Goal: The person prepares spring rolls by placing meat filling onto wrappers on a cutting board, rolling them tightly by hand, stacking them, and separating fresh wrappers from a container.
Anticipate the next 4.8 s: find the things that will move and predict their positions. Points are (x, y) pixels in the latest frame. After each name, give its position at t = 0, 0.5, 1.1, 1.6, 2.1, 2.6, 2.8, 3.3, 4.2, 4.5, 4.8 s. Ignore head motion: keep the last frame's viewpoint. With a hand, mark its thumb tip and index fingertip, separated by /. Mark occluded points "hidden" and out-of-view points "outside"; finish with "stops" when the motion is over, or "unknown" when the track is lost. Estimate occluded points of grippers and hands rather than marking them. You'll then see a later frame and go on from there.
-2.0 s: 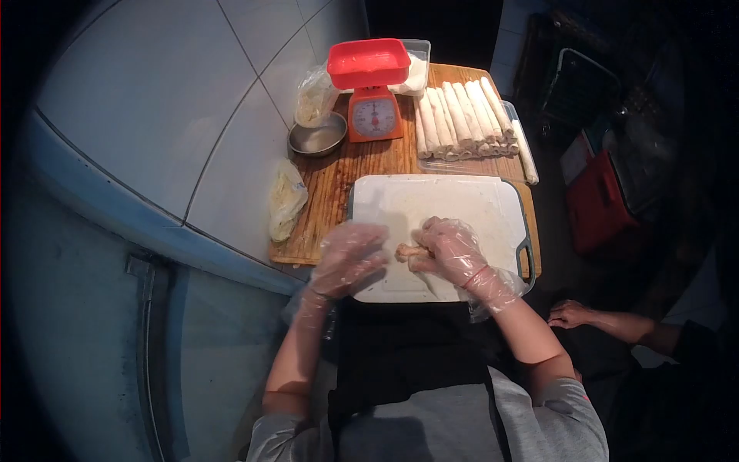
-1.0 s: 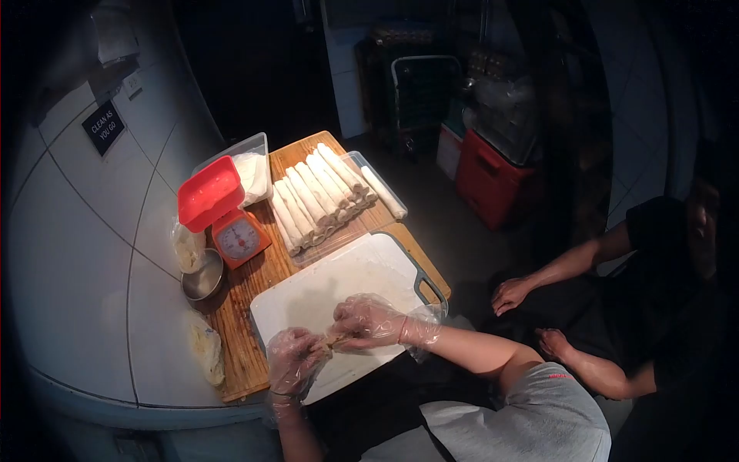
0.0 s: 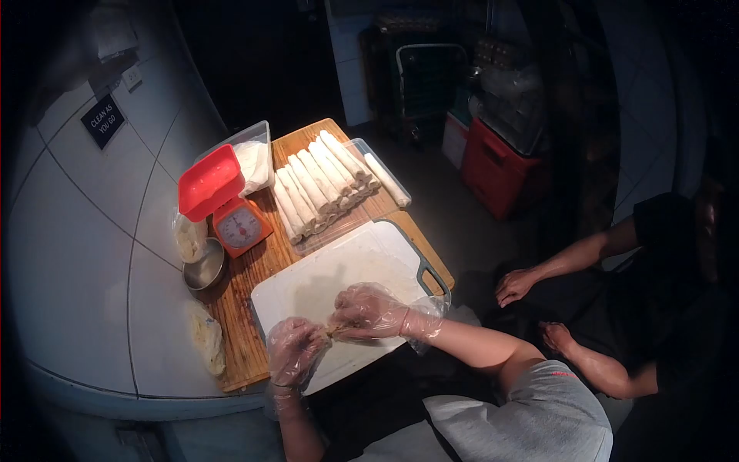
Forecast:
pink meat filling: (331, 330) (331, 330) (332, 330) (332, 328) (345, 324) (350, 325) (358, 320) (369, 316) (367, 315) (358, 320) (367, 318)
right hand: (342, 337)/(335, 320) (342, 335)/(336, 320) (343, 337)/(335, 320) (344, 337)/(336, 322) (356, 328)/(347, 310) (360, 328)/(357, 312) (364, 328)/(357, 313) (370, 327)/(363, 303) (371, 325)/(375, 315) (372, 319)/(370, 306) (374, 321)/(367, 306)

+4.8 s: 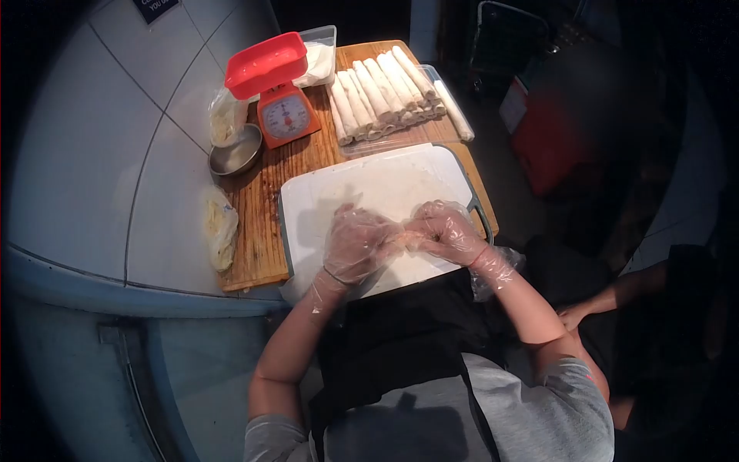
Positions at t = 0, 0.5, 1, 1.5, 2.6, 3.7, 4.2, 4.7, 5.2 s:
pink meat filling: (405, 239) (410, 239) (398, 239) (384, 241) (357, 243) (375, 240) (387, 240) (404, 237) (404, 239)
left hand: (399, 250)/(399, 226) (414, 249)/(415, 235) (426, 247)/(426, 206) (365, 254)/(363, 212) (341, 258)/(333, 240) (367, 245)/(364, 225) (387, 249)/(384, 225) (407, 248)/(404, 224) (425, 252)/(425, 227)
right hand: (412, 245)/(408, 227) (430, 244)/(429, 225) (437, 248)/(432, 205) (408, 253)/(399, 218) (362, 251)/(357, 236) (395, 253)/(392, 229) (402, 248)/(397, 230) (422, 248)/(420, 226) (437, 248)/(433, 230)

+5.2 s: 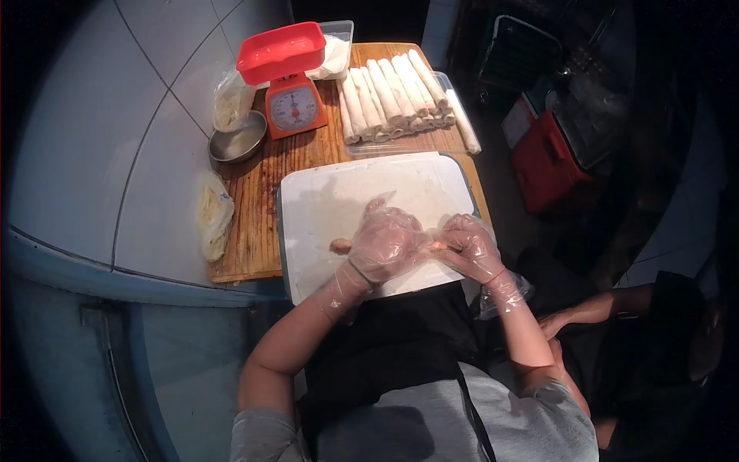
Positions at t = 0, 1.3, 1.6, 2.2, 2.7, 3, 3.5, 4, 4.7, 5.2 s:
pink meat filling: (404, 246) (389, 246) (385, 247) (387, 248) (391, 247) (383, 248) hidden hidden hidden hidden
thin white spring roll wrapper: (386, 215) (386, 215) (386, 215) (385, 226) (385, 227) (383, 229) (372, 209) (381, 201) (382, 219) (378, 224)
left hand: (425, 261)/(427, 236) (331, 259)/(332, 216) (362, 299)/(367, 255) (375, 283)/(387, 249) (370, 271)/(389, 240) (373, 282)/(387, 254) (407, 317)/(423, 295) (372, 236)/(385, 210) (386, 267)/(385, 239) (354, 267)/(348, 219)
right hand: (436, 258)/(434, 240) (444, 266)/(442, 230) (416, 293)/(412, 263) (403, 279)/(407, 273) (407, 284)/(408, 277) (401, 276)/(405, 269) (399, 225)/(407, 219) (402, 234)/(408, 223) (403, 259)/(406, 240) (371, 272)/(367, 248)

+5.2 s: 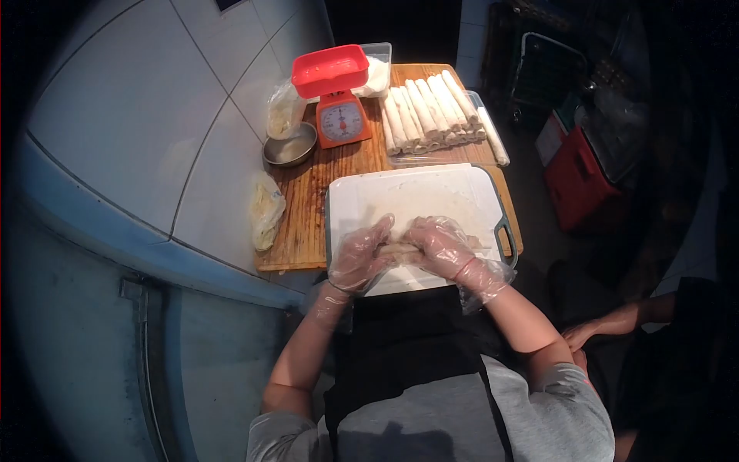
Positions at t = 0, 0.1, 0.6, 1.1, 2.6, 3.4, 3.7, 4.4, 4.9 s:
thin white spring roll wrapper: (416, 226) (416, 226) (420, 227) (426, 229) (430, 231) (428, 219) (430, 222) (420, 213) (439, 219)
left hand: (393, 261)/(389, 217) (392, 262)/(384, 215) (408, 261)/(407, 225) (443, 261)/(444, 240) (430, 216)/(420, 192) (428, 255)/(427, 237) (419, 258)/(422, 236) (417, 243)/(421, 222) (405, 243)/(411, 227)
right hand: (408, 266)/(405, 244) (410, 261)/(408, 243) (439, 259)/(444, 241) (461, 258)/(463, 245) (440, 213)/(443, 177) (439, 259)/(441, 242) (446, 256)/(448, 243) (440, 249)/(437, 222) (483, 243)/(481, 226)

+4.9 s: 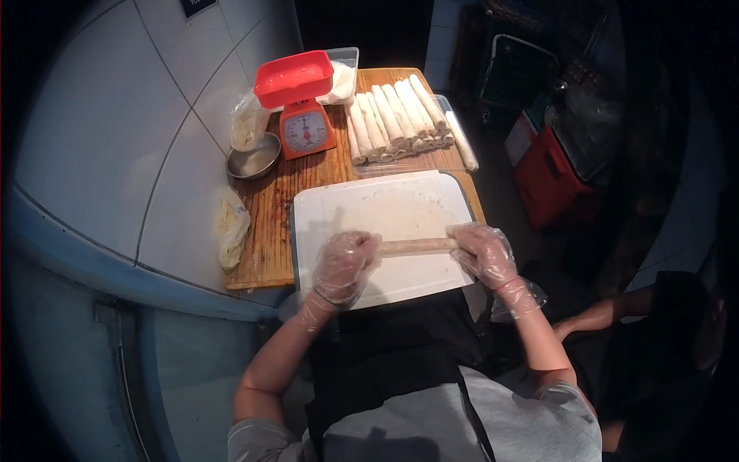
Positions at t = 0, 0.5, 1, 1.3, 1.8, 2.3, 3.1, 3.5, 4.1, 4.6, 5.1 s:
thin white spring roll wrapper: (406, 230) (387, 232) (390, 230) (390, 228) (390, 228) (374, 240) (395, 224) (393, 223) (402, 224) (414, 217) (406, 220)
left hand: (373, 257)/(378, 240) (352, 263)/(348, 238) (332, 255)/(336, 249) (330, 233)/(328, 224) (345, 246)/(320, 219) (341, 249)/(316, 220) (347, 249)/(324, 223) (370, 283)/(358, 243) (349, 240)/(356, 220) (365, 248)/(371, 236) (406, 249)/(415, 231)
right hand: (454, 253)/(450, 236) (425, 256)/(418, 235) (366, 257)/(354, 245) (360, 255)/(350, 244) (362, 259)/(351, 248) (242, 190)/(247, 173) (361, 268)/(355, 249) (365, 238)/(351, 227) (384, 255)/(379, 243) (377, 243)/(375, 237) (455, 241)/(445, 229)

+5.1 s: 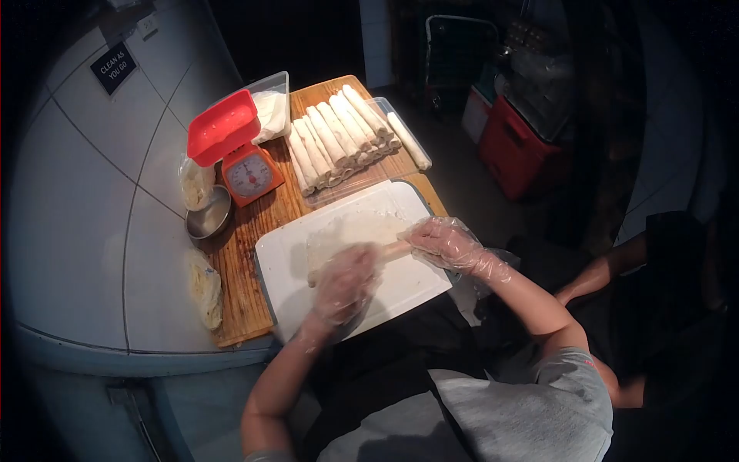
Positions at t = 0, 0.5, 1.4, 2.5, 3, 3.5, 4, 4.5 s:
thin white spring roll wrapper: (365, 244) (357, 249) (358, 247) (351, 253) (350, 251) stops
left hand: (372, 273)/(376, 254) (392, 266)/(403, 250) (395, 260)/(398, 245) (391, 267)/(393, 231) (391, 266)/(388, 225) (367, 284)/(362, 250) (341, 273)/(344, 250) (360, 261)/(362, 244)
right hand: (421, 250)/(408, 241) (415, 240)/(417, 234) (422, 254)/(410, 241) (424, 254)/(405, 241) (409, 251)/(400, 226) (397, 235)/(405, 233) (389, 258)/(381, 241) (393, 248)/(384, 240)

